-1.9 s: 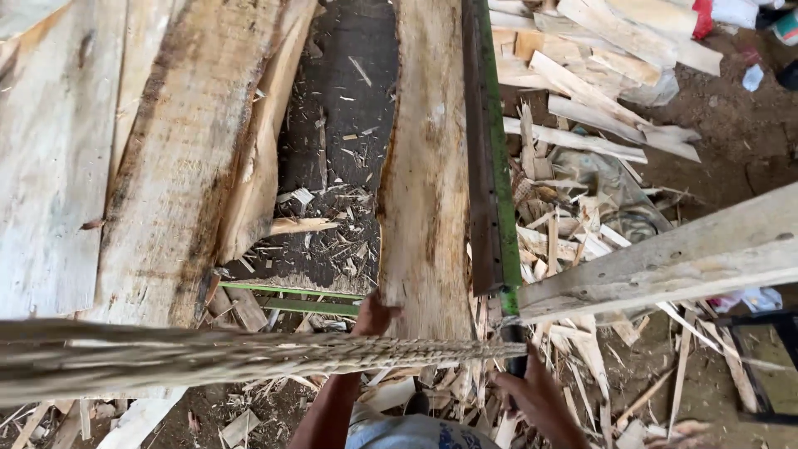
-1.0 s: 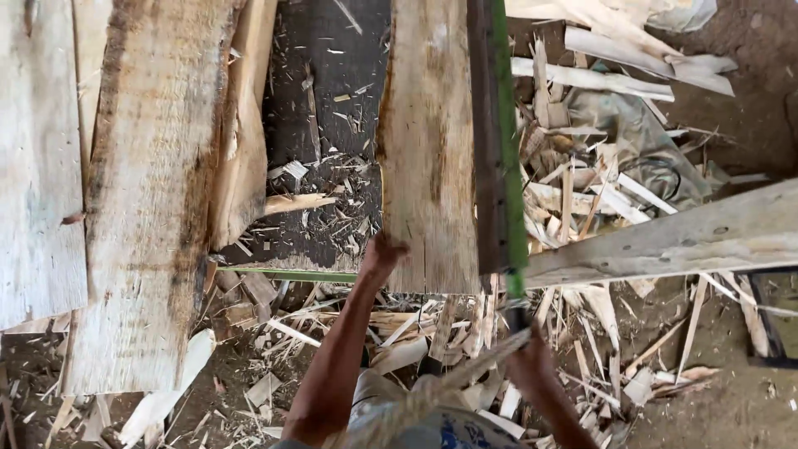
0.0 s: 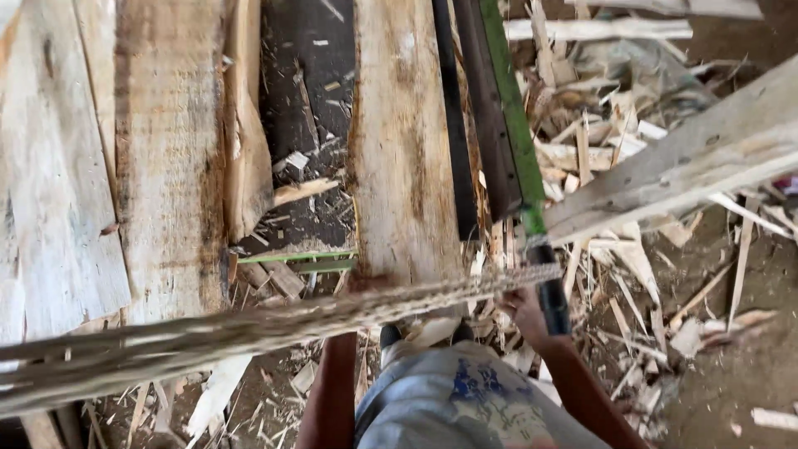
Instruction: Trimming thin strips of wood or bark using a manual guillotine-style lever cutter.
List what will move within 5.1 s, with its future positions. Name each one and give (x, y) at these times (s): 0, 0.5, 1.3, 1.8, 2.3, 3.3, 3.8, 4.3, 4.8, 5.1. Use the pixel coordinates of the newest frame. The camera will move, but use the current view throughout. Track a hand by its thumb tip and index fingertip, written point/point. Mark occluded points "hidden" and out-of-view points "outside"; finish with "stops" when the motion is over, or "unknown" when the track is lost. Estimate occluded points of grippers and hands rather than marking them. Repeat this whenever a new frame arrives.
green cutter blade lever with black handle: (501, 106) (501, 106) (501, 106) (501, 106) (501, 106) (482, 90) (484, 90) (477, 85) (473, 96) (478, 86)
tan wood veneer sheet with brown patches: (399, 118) (394, 126) (388, 118) (404, 115) (398, 123) (399, 135) (414, 121) (415, 107) (413, 102) (413, 83)
left hand: (375, 300)/(368, 291) (378, 297)/(377, 290) (372, 290)/(357, 266) (425, 277)/(429, 261) (376, 282)/(395, 285) (398, 325)/(371, 296) (408, 298)/(404, 277) (414, 275)/(412, 267) (408, 249)/(398, 231) (409, 232)/(391, 209)
right hand: (519, 286)/(515, 284) (474, 253)/(471, 257) (426, 293)/(452, 266) (430, 279)/(440, 240) (368, 308)/(389, 294) (512, 301)/(516, 277) (517, 305)/(524, 274) (508, 294)/(526, 251) (493, 297)/(513, 268) (506, 295)/(521, 261)

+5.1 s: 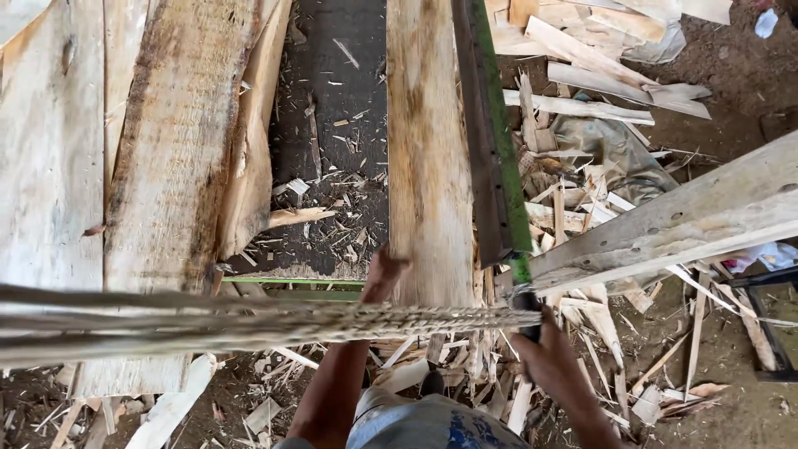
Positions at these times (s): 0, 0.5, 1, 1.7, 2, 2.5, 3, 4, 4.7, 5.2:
green cutter blade lever with black handle: (493, 137) (497, 146) (494, 147) (480, 164) (479, 159) (494, 152) stops
tan wood veneer sheet with brown patches: (428, 125) (430, 121) (427, 125) (411, 135) (399, 151) (396, 167) (379, 184) (68, 268) outside outside
left hand: (409, 264)/(391, 239) (411, 242)/(389, 218) (408, 241)/(388, 216) (390, 252)/(381, 233) (373, 287)/(367, 264) (360, 293)/(358, 278) (354, 295)/(350, 271) (185, 399)/(177, 381) outside outside
right hand: (508, 336)/(521, 304) (515, 335)/(529, 310) (516, 328)/(528, 311) (497, 340)/(513, 319) (498, 340)/(515, 309) (507, 342)/(489, 329) (379, 374)/(388, 355) (304, 385)/(303, 357) outside (121, 270)/(155, 273)

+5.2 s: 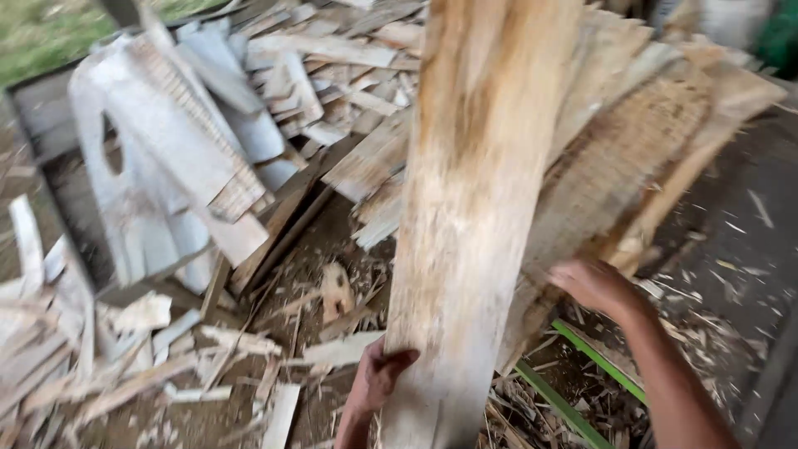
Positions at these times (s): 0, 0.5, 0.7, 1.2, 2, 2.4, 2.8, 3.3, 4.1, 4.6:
tan wood veneer sheet with brown patches: (474, 187) (417, 200) (382, 201) (207, 191) hidden hidden hidden hidden hidden hidden
pale wood veneer sheet with dark knot: (384, 215) (384, 215) (384, 215) (384, 215) (384, 215) (384, 215) (384, 215) (384, 215) (588, 163) (628, 250)
left hand: (412, 351)/(416, 343) (409, 325)/(406, 314) (385, 325)/(383, 317) (216, 257)/(226, 252) (453, 325)/(453, 319) (484, 302)/(480, 299) (485, 281)/(483, 284) (480, 260)/(483, 271) (491, 280)/(519, 298) (571, 343)/(574, 340)
right hand: (556, 274)/(572, 291) (509, 378)/(505, 362) (488, 383)/(480, 363) (328, 243)/(326, 231) (496, 363)/(493, 351) (547, 362)/(574, 354) (548, 360)/(584, 351) (533, 298)/(548, 291) (616, 293)/(622, 287) outside

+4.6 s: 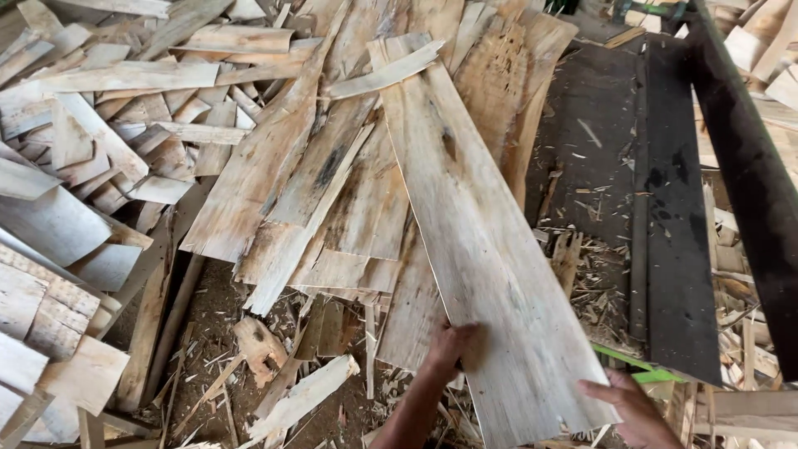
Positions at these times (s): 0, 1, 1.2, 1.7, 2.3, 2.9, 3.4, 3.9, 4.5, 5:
green cutter blade lever with black handle: (748, 175) (748, 175) (748, 175) (748, 175) (748, 175) (792, 262) outside outside outside (783, 263)
pale wood veneer sheet with dark knot: (480, 224) (550, 269) (554, 265) (582, 266) (642, 274) (657, 268) (670, 238) (670, 225) (661, 223) (647, 227)
left hand: (469, 323)/(470, 316) (510, 406)/(472, 364) (509, 416)/(495, 393) (537, 419)/(508, 400) (551, 386)/(540, 380) (582, 411)/(552, 380) (598, 373)/(579, 339) (590, 364)/(577, 336) (590, 355)/(575, 338) (574, 344)/(570, 330)
right hand: (580, 383)/(588, 370) outside outside outside/(605, 435) (639, 430)/(651, 421) outside outside outside outside outside

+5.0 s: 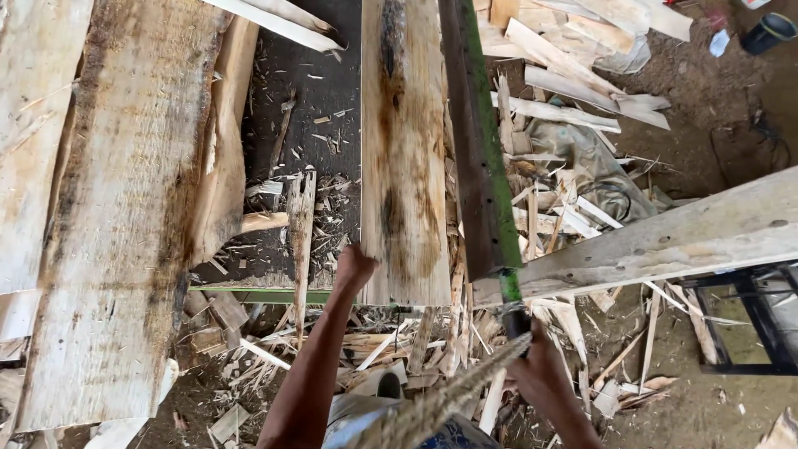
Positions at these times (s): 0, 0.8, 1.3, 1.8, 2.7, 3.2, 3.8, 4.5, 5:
green cutter blade lever with black handle: (481, 156) (485, 161) (502, 194) stops
pale wood veneer sheet with dark knot: (403, 131) (389, 149) (409, 167) (362, 207) outside outside stops
wood veneer sheet with dark bark edges: (125, 187) (125, 187) (125, 187) (125, 187) (125, 187) (125, 187) (125, 187) (138, 170) (169, 182)
left hand: (371, 266)/(369, 252) (351, 294)/(340, 276) (360, 283)/(351, 273) (345, 295)/(342, 293) outside outside (15, 393)/(6, 372) (136, 341)/(147, 326) (169, 370)/(186, 316)
right hand: (504, 349)/(516, 321) (484, 354)/(501, 324) (440, 362)/(452, 338) (400, 394)/(395, 366) (155, 393)/(140, 365) outside (85, 368)/(85, 351) (208, 335)/(245, 303) (232, 313)/(263, 271)

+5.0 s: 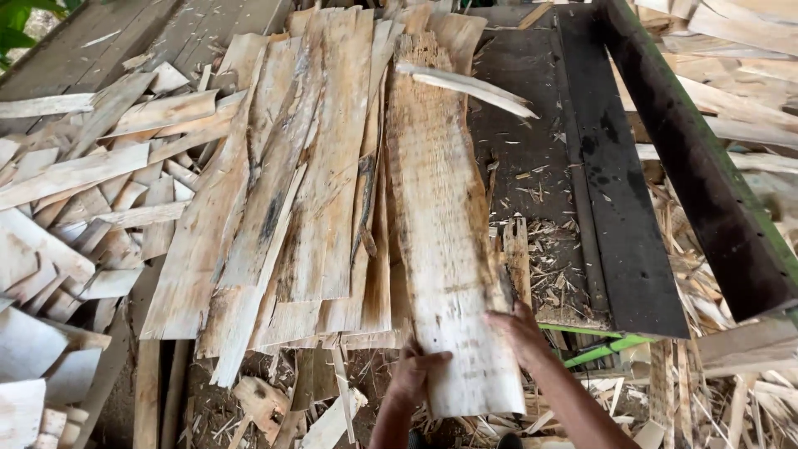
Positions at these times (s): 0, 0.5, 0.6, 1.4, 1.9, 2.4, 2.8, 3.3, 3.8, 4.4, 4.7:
green cutter blade lever with black handle: (698, 168) (698, 168) (698, 168) (698, 168) (698, 168) (698, 168) (698, 168) (771, 177) outside (783, 184) (789, 178)
wood veneer sheet with dark bark edges: (446, 212) (596, 207) (615, 220) (558, 232) (587, 225) (630, 186) (622, 217) (616, 220) (642, 207) (632, 203) (623, 194)
left hand: (451, 360)/(436, 325) (511, 382)/(514, 338) (520, 385)/(527, 344) (549, 365)/(534, 343) (554, 351)/(541, 336) (643, 347)/(627, 312) (604, 374)/(575, 369) (591, 403)/(581, 407) (635, 384)/(598, 365) (610, 366)/(609, 366) (607, 345)/(589, 343)
right hand: (481, 319)/(489, 289) (577, 374)/(585, 355) (583, 388)/(589, 376) (587, 370)/(603, 346) (612, 377)/(646, 341) (624, 317)/(623, 314) (639, 337)/(637, 328) outside outside outside outside

